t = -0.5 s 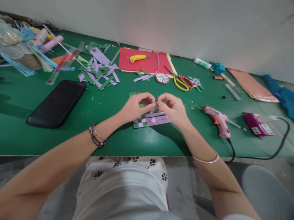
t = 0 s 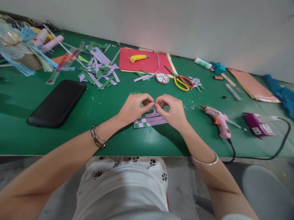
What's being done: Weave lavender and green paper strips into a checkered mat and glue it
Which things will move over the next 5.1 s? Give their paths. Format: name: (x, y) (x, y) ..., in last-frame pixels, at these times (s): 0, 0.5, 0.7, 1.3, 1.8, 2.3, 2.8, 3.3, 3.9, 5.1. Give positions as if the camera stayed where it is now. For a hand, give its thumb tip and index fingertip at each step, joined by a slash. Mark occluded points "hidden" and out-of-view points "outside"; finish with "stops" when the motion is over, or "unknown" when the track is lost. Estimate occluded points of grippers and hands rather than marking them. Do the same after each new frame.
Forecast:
left hand: (154, 104)/(153, 106) (152, 104)/(152, 108) (152, 103)/(151, 106) (151, 99)/(150, 102) (149, 97)/(149, 101) (150, 97)/(150, 100) (152, 97)/(151, 99) (156, 99)/(151, 99) (152, 102)/(151, 101) (153, 103)/(152, 103)
right hand: (156, 105)/(156, 108) (155, 106)/(156, 107) (156, 105)/(157, 106) (156, 107)/(157, 107) (167, 98)/(167, 100) (168, 95)/(164, 97) (153, 103)/(153, 104) (153, 102)/(152, 103) (154, 103)/(152, 105) (155, 104)/(156, 106)

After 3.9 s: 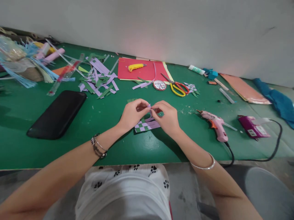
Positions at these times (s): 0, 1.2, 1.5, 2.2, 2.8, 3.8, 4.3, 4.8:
lavender and green woven paper mat: (147, 123) (147, 126) (147, 125) (147, 126) (149, 129) stops
left hand: (150, 109)/(149, 108) (152, 110)/(150, 110) (151, 109)/(149, 108) (152, 110)/(149, 113) (152, 109)/(150, 112) (150, 109)/(151, 116) (152, 111)/(152, 117) (152, 114)/(151, 119)
right hand: (152, 110)/(151, 112) (153, 111)/(154, 113) (152, 110)/(152, 111) (154, 111)/(153, 114) (155, 109)/(154, 112) (152, 110)/(155, 119) stops

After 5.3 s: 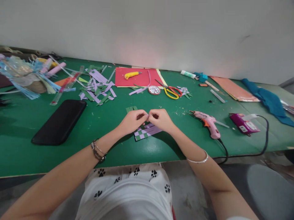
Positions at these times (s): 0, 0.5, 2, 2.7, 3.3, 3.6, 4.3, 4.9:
left hand: (148, 116)/(147, 121) (148, 115)/(148, 120) (147, 113)/(147, 118) (142, 111)/(143, 115) (139, 108)/(140, 112) (140, 109)/(140, 113) (142, 111)/(143, 116) (150, 120)/(148, 116)
right hand: (148, 117)/(151, 122) (148, 116)/(149, 120) (150, 115)/(150, 118) (151, 116)/(152, 118) (155, 124)/(157, 126) (157, 113)/(158, 115) (147, 115)/(147, 119) (149, 115)/(150, 118)

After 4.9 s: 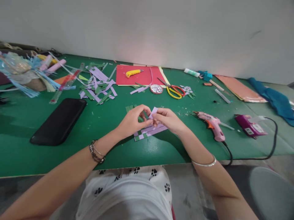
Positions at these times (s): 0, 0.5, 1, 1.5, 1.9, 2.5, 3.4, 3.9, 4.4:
left hand: (152, 121)/(150, 116) (153, 119)/(151, 119) (154, 118)/(149, 120) (151, 119)/(149, 121) (148, 121)/(148, 123) (151, 121)/(150, 119) (149, 121)/(144, 125) (134, 127)/(132, 126) (132, 121)/(130, 124)
right hand: (151, 116)/(152, 119) (151, 118)/(154, 119) (151, 117)/(153, 119) (150, 119)/(152, 120) (150, 120)/(151, 121) (151, 118)/(152, 120) (161, 110)/(156, 110) (160, 109)/(156, 110) (149, 142)/(143, 130)

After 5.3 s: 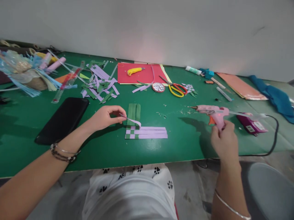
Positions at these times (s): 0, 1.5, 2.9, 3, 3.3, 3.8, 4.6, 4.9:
lavender and green woven paper mat: (142, 129) (134, 129) stops
pink hot glue gun: hidden (157, 118) (159, 119) (161, 119) (167, 121) (174, 122) (184, 125) (185, 125)
left hand: (126, 119)/(124, 119) (124, 111)/(122, 114) (124, 113)/(122, 116) (124, 113)/(122, 116) (124, 113)/(122, 116) (124, 113)/(122, 116) (119, 109)/(120, 113) (119, 109)/(119, 113)

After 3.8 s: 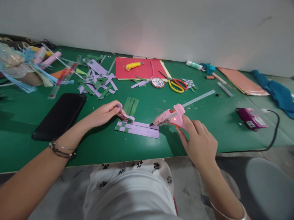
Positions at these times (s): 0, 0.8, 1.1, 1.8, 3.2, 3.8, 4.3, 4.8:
lavender and green woven paper mat: (133, 125) (133, 125) (134, 125) (133, 124) (138, 126) stops
pink hot glue gun: (174, 117) (183, 120) (184, 120) (207, 114) (205, 115) stops
left hand: (122, 108)/(120, 111) (117, 104)/(118, 108) (117, 104)/(117, 108) (124, 112)/(125, 113) (133, 131)/(140, 118) (137, 132)/(141, 116) stops
right hand: (179, 127)/(182, 118) (188, 131)/(191, 121) (188, 131)/(192, 121) (197, 116)/(205, 110) (157, 125)/(154, 124) (161, 126)/(157, 124) (162, 128)/(159, 125) (163, 129)/(159, 126)

